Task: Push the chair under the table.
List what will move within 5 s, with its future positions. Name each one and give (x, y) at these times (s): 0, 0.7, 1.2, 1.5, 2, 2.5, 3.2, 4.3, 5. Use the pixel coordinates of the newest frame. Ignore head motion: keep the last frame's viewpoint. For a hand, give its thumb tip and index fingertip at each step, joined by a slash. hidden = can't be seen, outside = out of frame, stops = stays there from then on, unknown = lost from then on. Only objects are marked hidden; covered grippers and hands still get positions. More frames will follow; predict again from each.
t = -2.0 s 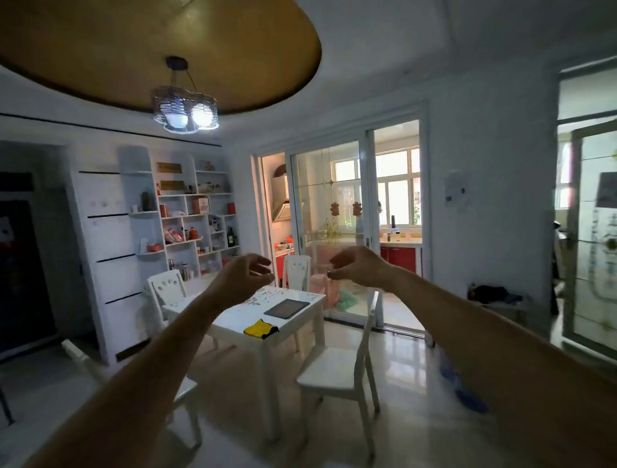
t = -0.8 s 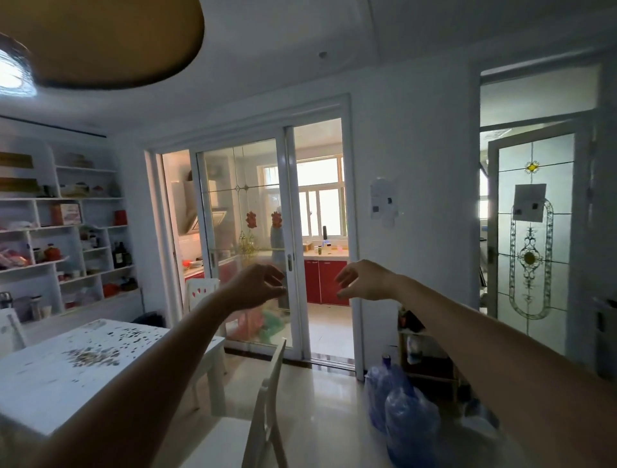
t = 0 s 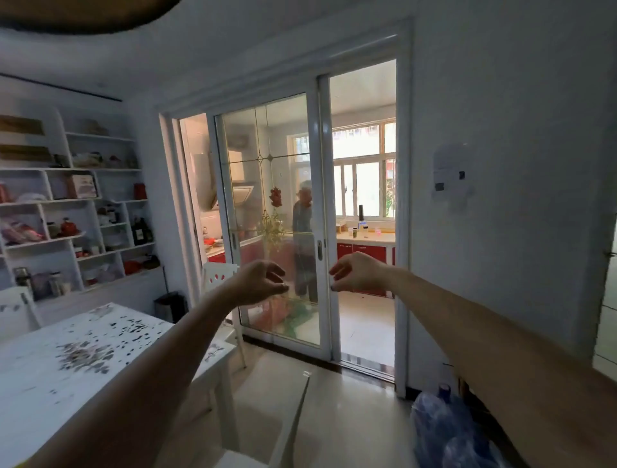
white wooden dining chair: (287, 444) (287, 444) (287, 444) (287, 444) (314, 417) (301, 422) (257, 422) (186, 395) (176, 374)
left hand: (285, 290)/(284, 277) (231, 305)/(219, 300) (253, 377)/(239, 376) (285, 410)/(268, 411) (292, 443)/(274, 444) (279, 450)/(271, 450) (229, 449)/(223, 447) (162, 416)/(158, 413) (151, 395)/(151, 390)
right hand: (331, 290)/(331, 276) (245, 293)/(240, 286) (271, 348)/(260, 343) (296, 368)/(283, 364) (310, 398)/(288, 391) (295, 406)/(289, 402) (258, 407)/(253, 404) (200, 387)/(201, 383) (190, 367)/(189, 366)

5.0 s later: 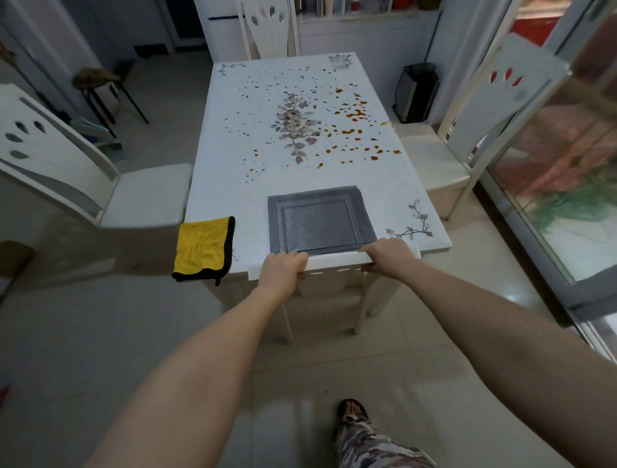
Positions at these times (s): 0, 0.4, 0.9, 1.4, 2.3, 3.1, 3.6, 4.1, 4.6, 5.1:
left hand: (295, 272)/(299, 264) (299, 268)/(299, 262) (289, 223)/(281, 208) (119, 105)/(103, 91) outside outside outside outside outside outside
right hand: (364, 265)/(364, 256) (364, 265)/(365, 258) (338, 207)/(335, 193) (168, 98)/(163, 74) outside outside outside outside outside outside

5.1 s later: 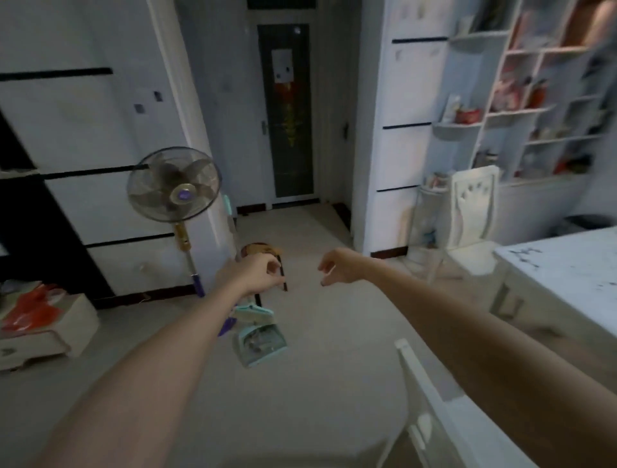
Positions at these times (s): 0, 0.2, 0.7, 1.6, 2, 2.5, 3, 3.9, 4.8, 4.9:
white wooden dining chair: (448, 425) (448, 425) (448, 425) outside outside outside (577, 451) outside outside outside
left hand: (286, 281)/(280, 271) (331, 264)/(328, 254) (432, 323)/(436, 313) (432, 406)/(443, 400) (456, 408)/(460, 397) (533, 397)/(538, 387) (597, 375)/(599, 366) outside outside outside
right hand: (321, 284)/(321, 270) (366, 277)/(370, 265) (487, 377)/(508, 369) outside outside outside/(606, 459) outside outside outside outside

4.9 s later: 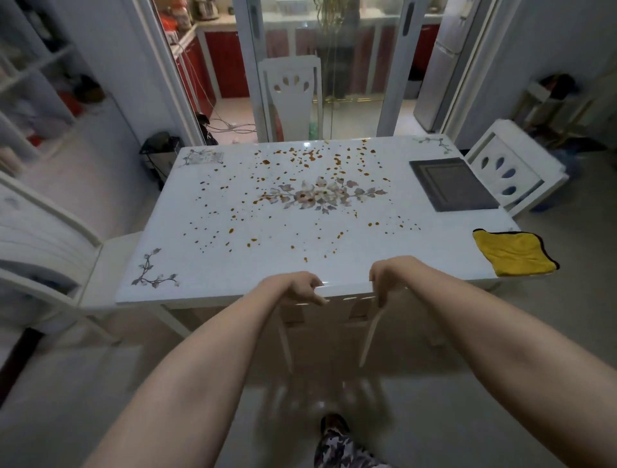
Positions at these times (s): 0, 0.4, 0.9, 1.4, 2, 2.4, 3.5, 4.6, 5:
white wooden dining chair: (330, 311) (322, 297) stops
white wooden dining chair: (85, 270) (85, 270) (85, 270) (85, 270) (85, 270) (85, 270) (93, 259) (129, 236) (128, 247)
left hand: (326, 300)/(319, 288) (256, 208)/(251, 207) (103, 224)/(100, 220) outside outside outside outside (5, 158)/(5, 157) outside/(17, 147)
right hand: (380, 304)/(378, 289) (300, 211)/(301, 202) (159, 210)/(162, 203) outside outside outside outside outside outside

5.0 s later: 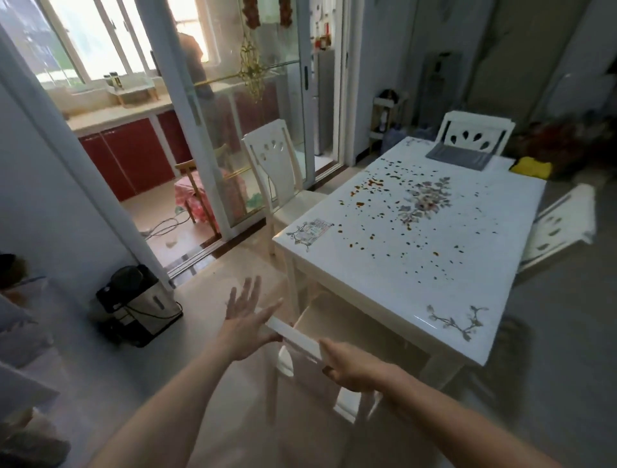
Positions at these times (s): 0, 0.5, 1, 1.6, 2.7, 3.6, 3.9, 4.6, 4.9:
white wooden dining chair: (313, 371) (322, 355) (324, 345) (327, 327) (342, 316) (325, 332) (321, 340) (336, 302) (337, 296)
left hand: (285, 338)/(285, 299) (295, 310)/(292, 296) (304, 296)/(297, 281) (313, 274)/(304, 261) (325, 271)/(316, 258) (313, 293)/(301, 284) (301, 314)/(294, 303) (324, 280)/(316, 272) (321, 267)/(323, 270)
right hand: (324, 368)/(315, 343) (334, 336)/(345, 332) (342, 320)/(356, 319) (341, 299)/(361, 295) (358, 291)/(376, 289) (341, 330)/(359, 324) (330, 348)/(344, 343) (358, 294)/(363, 302) (344, 284)/(356, 289)

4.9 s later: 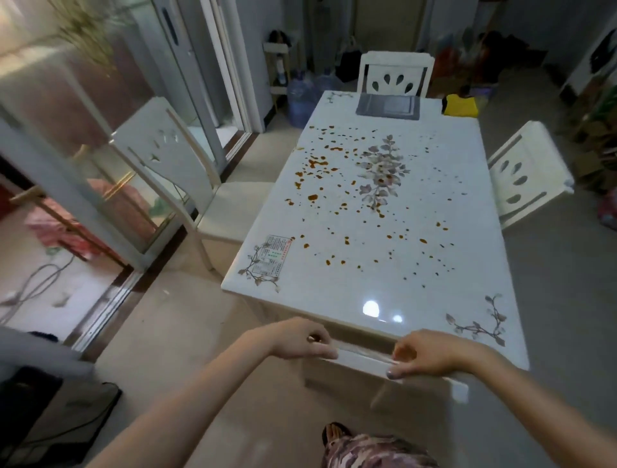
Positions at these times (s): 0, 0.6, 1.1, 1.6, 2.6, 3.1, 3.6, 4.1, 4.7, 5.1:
white wooden dining chair: (362, 371) (312, 317) stops
white wooden dining chair: (207, 203) (207, 203) (207, 203) (207, 203) (205, 189) (215, 201) (230, 200) (250, 198) (262, 203) (263, 205)
left hand: (336, 355)/(331, 345) (204, 204)/(203, 197) (71, 172)/(75, 167) (52, 139)/(57, 134) (128, 104)/(143, 98) (148, 112)/(155, 118) (167, 116)/(172, 120) (196, 102)/(202, 106) (216, 91)/(221, 89) (211, 96)/(213, 88)
right hand: (384, 374)/(390, 359) (238, 190)/(246, 185) (103, 164)/(117, 161) (80, 130)/(95, 131) (104, 108)/(129, 110) (125, 128)/(140, 121) (144, 126)/(159, 120) (177, 112)/(192, 109) (205, 100)/(207, 110) (199, 108)/(207, 114)

